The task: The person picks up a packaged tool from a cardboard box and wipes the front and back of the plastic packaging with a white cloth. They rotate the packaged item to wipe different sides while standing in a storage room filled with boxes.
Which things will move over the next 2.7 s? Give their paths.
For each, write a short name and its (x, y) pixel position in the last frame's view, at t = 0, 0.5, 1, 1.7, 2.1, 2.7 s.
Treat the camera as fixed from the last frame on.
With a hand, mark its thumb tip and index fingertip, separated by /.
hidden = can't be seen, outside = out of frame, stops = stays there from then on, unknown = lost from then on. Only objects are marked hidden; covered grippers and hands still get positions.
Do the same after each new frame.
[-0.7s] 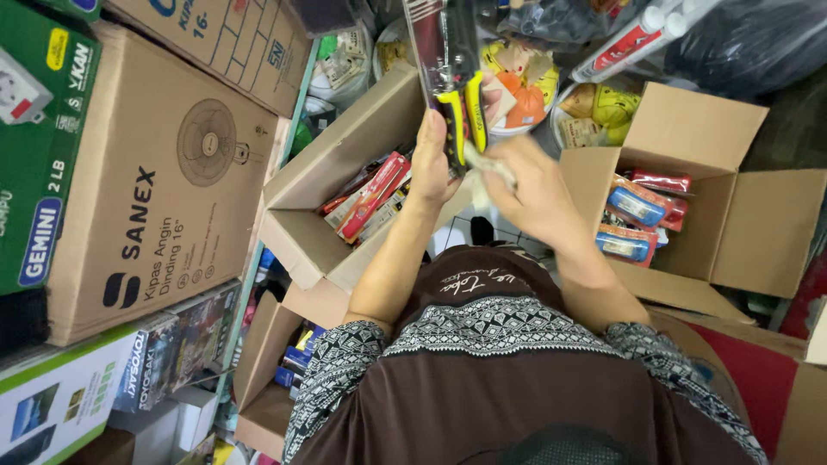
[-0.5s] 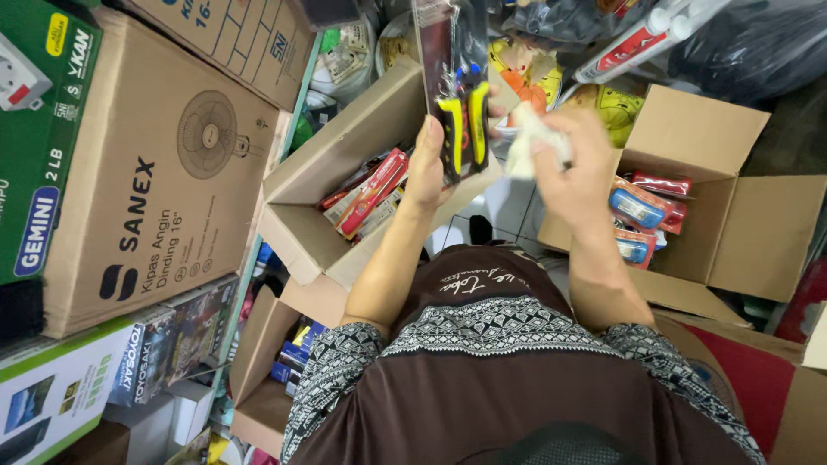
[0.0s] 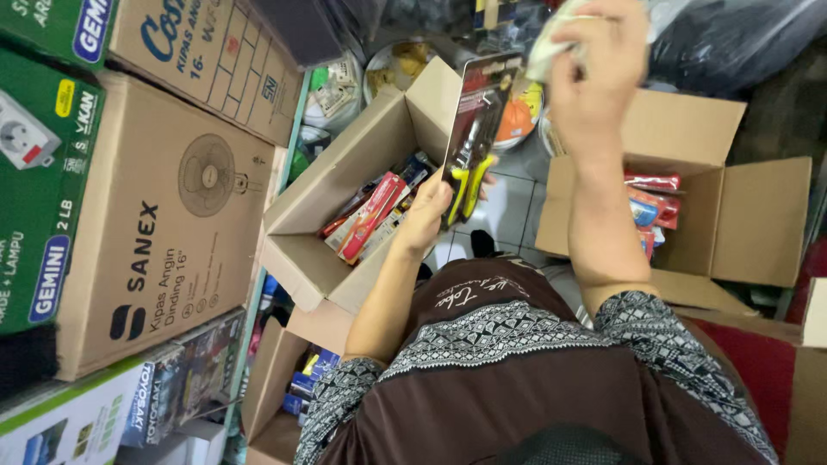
packaged yellow-handled pliers: (476, 139) (490, 152) (534, 94) (535, 98) (543, 97) (509, 90)
white cloth: (556, 39) (550, 136) (599, 100) (599, 98) (608, 101) (584, 134)
left hand: (445, 184)/(484, 160) (436, 169)/(507, 169) (452, 170)/(462, 144) (458, 171)/(462, 149) (463, 169)/(472, 150) (458, 162)/(456, 145)
right hand: (565, 53)/(562, 42) (536, 101)/(538, 68) (627, 31)/(635, 23) (629, 39)/(644, 27) (643, 41)/(654, 31) (607, 89)/(617, 63)

